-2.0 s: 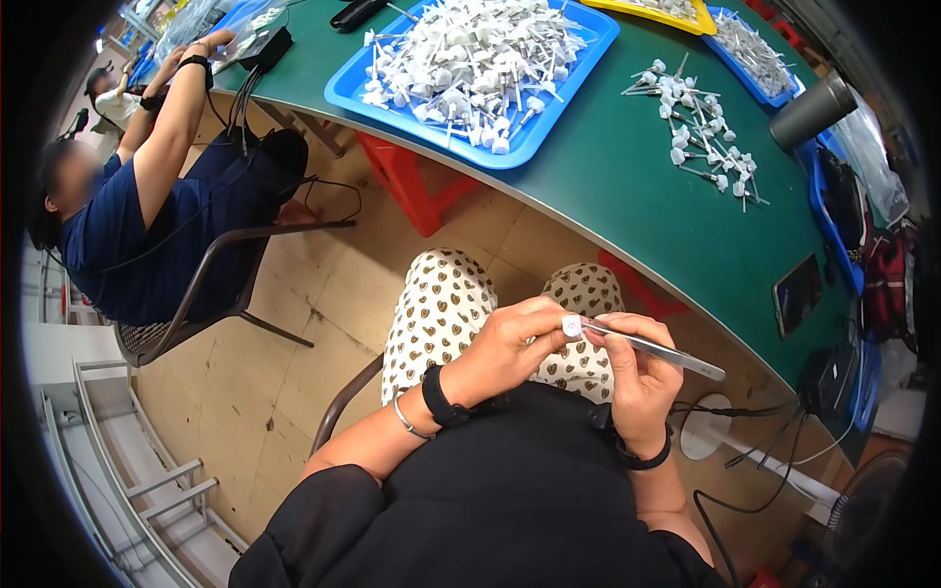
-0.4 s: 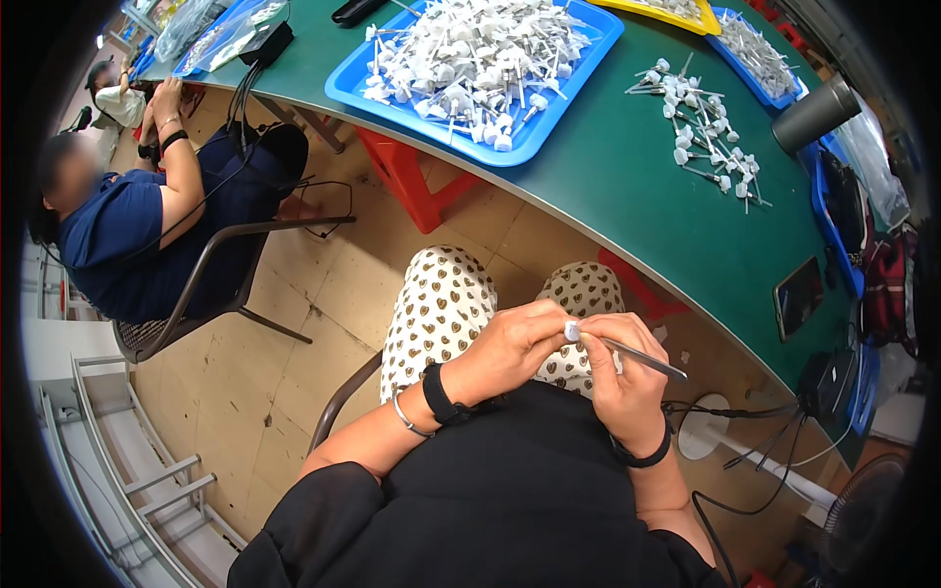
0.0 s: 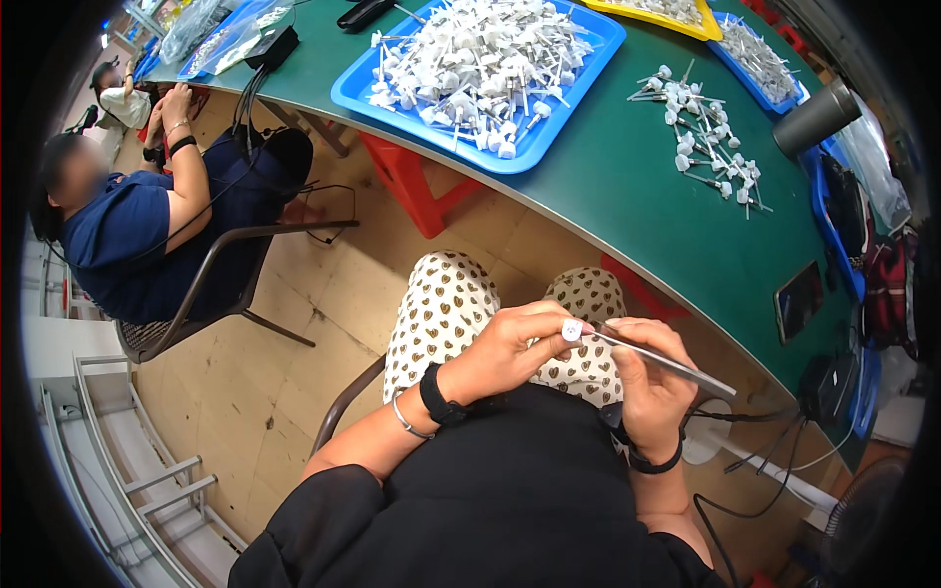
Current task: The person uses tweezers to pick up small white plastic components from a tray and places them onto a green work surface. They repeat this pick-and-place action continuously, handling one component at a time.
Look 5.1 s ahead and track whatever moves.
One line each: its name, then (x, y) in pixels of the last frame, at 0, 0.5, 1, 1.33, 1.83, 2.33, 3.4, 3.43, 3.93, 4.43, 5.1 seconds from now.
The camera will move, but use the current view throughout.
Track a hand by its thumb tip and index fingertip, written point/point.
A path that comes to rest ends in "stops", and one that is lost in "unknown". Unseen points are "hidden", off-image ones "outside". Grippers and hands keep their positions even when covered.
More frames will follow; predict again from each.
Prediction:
metal tweezers: (662, 360) (776, 331) (772, 330) (769, 330) (729, 349) (663, 350) (666, 343) stops
white plastic stemmed component: (572, 329) (536, 100) hidden hidden hidden hidden hidden hidden hidden hidden hidden
white plastic stemmed component: (725, 188) (725, 188) (725, 188) (696, 230) (633, 306) (587, 318) (588, 327) stops
left hand: (574, 339)/(589, 329) (534, 124)/(540, 108) (688, 179)/(691, 167) (700, 182)/(694, 171) (625, 317)/(635, 308) (580, 331)/(591, 320) (580, 333)/(589, 324) (579, 333)/(589, 324) (580, 337)/(594, 328) stops
right hand: (614, 342)/(622, 326) (753, 307)/(754, 294) (749, 304)/(752, 294) (746, 305)/(749, 294) (704, 340)/(707, 321) (616, 337)/(624, 319) (624, 330)/(621, 320) (624, 330)/(621, 321) (613, 332)/(610, 329) (615, 335)/(616, 322) (622, 332)/(621, 320)

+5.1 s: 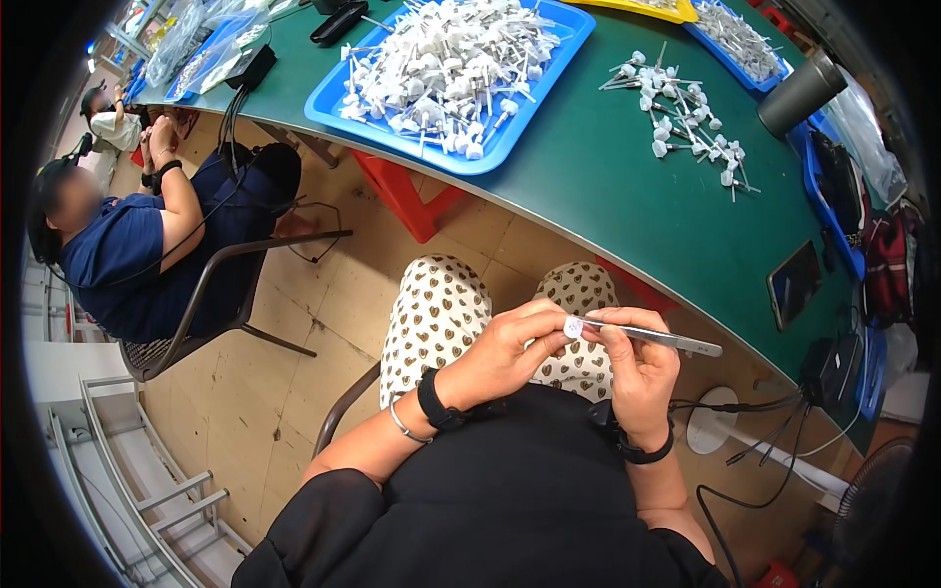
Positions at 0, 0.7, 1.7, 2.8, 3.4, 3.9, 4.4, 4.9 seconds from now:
metal tweezers: (653, 335) (651, 335) (644, 346) (650, 335) (648, 347) (651, 326) (733, 324) (767, 296)
white plastic stemmed component: (572, 326) (572, 327) (573, 327) (571, 327) (572, 325) (570, 329) (565, 314) (533, 86)
left hand: (565, 334)/(579, 329) (565, 337)/(579, 324) (564, 336)/(578, 324) (562, 335)/(576, 321) (563, 331)/(578, 320) (561, 335)/(577, 323) (560, 321)/(580, 310) (519, 104)/(522, 89)
right hand: (606, 327)/(604, 314) (604, 327)/(601, 318) (591, 330)/(594, 324) (600, 325)/(598, 316) (597, 331)/(598, 323) (603, 324)/(600, 315) (702, 304)/(705, 290) (742, 270)/(742, 263)

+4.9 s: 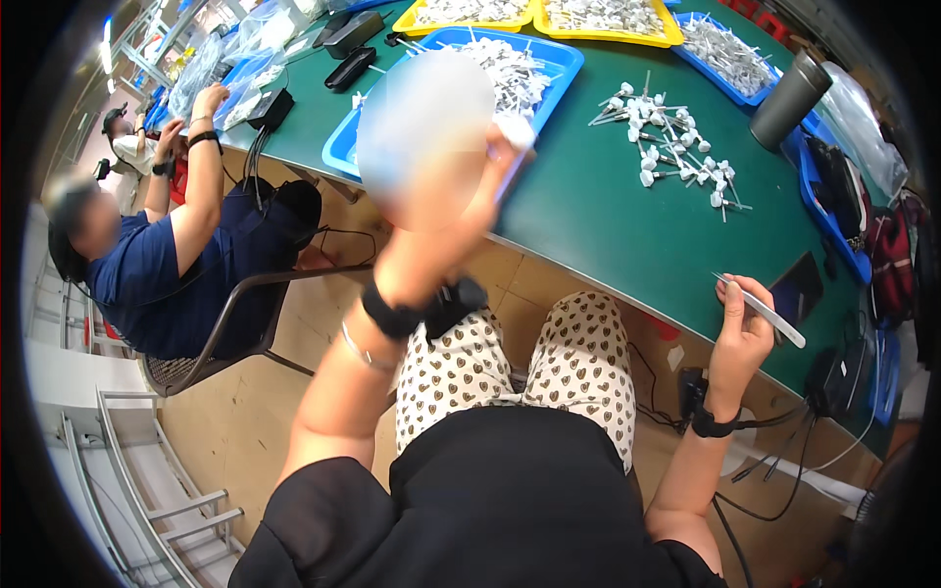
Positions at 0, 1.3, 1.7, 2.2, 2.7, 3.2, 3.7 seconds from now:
metal tweezers: (760, 309) (761, 318) (663, 360) (638, 371) stops
white plastic stemmed component: hidden (641, 281) (566, 336) (566, 344) (570, 349) stops
left hand: (503, 151)/(506, 135) (634, 269)/(633, 283) (568, 343)/(577, 336) (564, 351)/(569, 340) (568, 354)/(571, 342) stops
right hand: (733, 285)/(733, 278) (735, 295)/(735, 284) (623, 357)/(629, 336) (588, 358)/(595, 343) stops

